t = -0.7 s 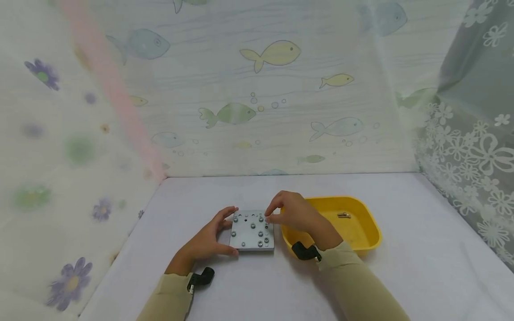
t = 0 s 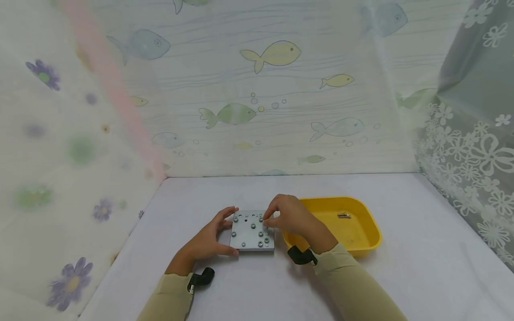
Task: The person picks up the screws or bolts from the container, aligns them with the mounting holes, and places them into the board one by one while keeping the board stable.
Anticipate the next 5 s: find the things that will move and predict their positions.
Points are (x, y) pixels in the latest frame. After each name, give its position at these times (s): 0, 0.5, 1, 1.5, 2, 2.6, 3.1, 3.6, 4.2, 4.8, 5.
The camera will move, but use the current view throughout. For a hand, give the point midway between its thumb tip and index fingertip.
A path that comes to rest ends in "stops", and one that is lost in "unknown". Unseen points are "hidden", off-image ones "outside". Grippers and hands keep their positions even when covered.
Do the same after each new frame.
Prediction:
right hand: (261, 223) (263, 225) (263, 227) (263, 228) (264, 228) (263, 225) (266, 216) (282, 211) (317, 206) (337, 207) (341, 210)

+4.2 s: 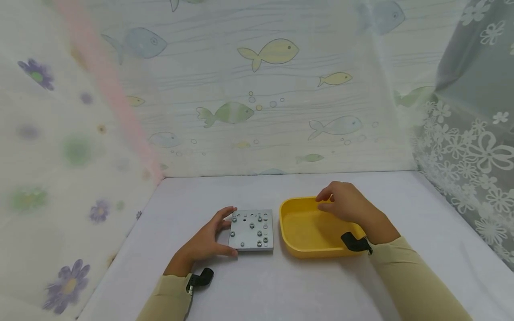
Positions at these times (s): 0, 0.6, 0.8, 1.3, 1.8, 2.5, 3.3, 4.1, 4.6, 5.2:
short silver screw: (340, 215) (340, 215) (340, 215) (340, 215) (340, 216) (339, 217) (340, 207) (318, 197) (303, 190) (287, 195)
right hand: (316, 205) (336, 206) (340, 209) (343, 215) (341, 219) (340, 221) (340, 209) (317, 195) (303, 188) (287, 192)

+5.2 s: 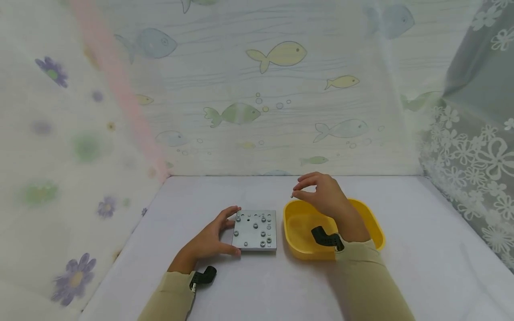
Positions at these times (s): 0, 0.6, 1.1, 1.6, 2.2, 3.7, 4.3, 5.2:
short silver screw: (292, 196) (279, 205) (261, 214) (249, 214) (247, 219) stops
right hand: (292, 194) (276, 202) (258, 212) (247, 210) (244, 216) stops

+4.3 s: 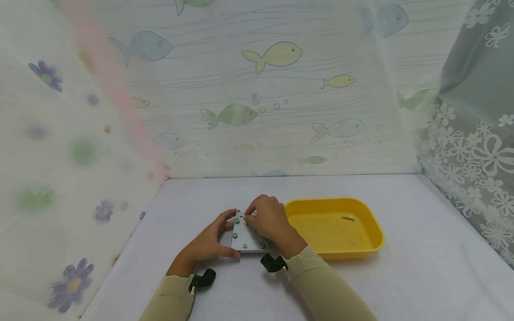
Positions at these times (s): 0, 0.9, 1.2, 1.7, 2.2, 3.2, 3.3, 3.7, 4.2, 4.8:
right hand: (242, 217) (242, 218) (242, 219) (243, 221) (244, 221) (248, 217) (249, 216) (263, 209) (284, 204) (311, 200)

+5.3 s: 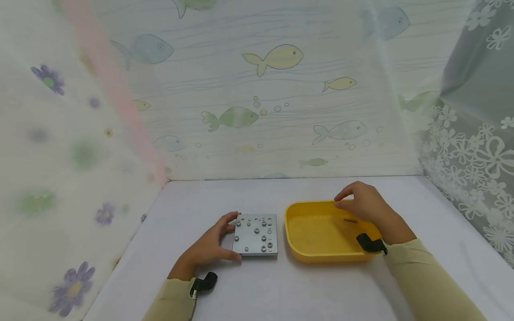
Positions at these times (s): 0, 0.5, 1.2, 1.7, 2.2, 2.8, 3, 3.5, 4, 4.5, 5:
long thin silver screw: (350, 220) (350, 220) (350, 221) (350, 222) (349, 217) (344, 206) (339, 200) (320, 191) (305, 191) (289, 197) (270, 199)
right hand: (331, 203) (346, 214) (352, 224) (358, 227) (353, 219) (345, 206) (341, 199) (323, 191) (307, 189) (288, 195) (269, 195)

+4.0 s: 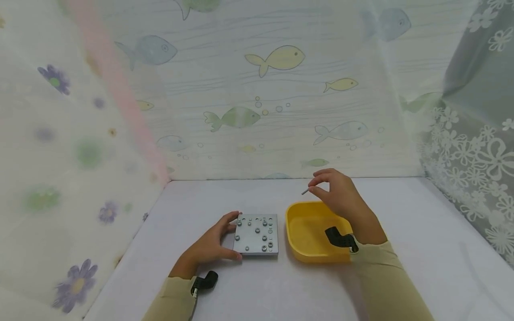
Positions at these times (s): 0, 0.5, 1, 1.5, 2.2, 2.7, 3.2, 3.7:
long thin silver screw: (306, 191) (290, 197) (271, 199) (269, 214) (271, 219) (270, 220) stops
right hand: (308, 189) (289, 195) (270, 195) (266, 209) (267, 212) (267, 214) (268, 218) (268, 220)

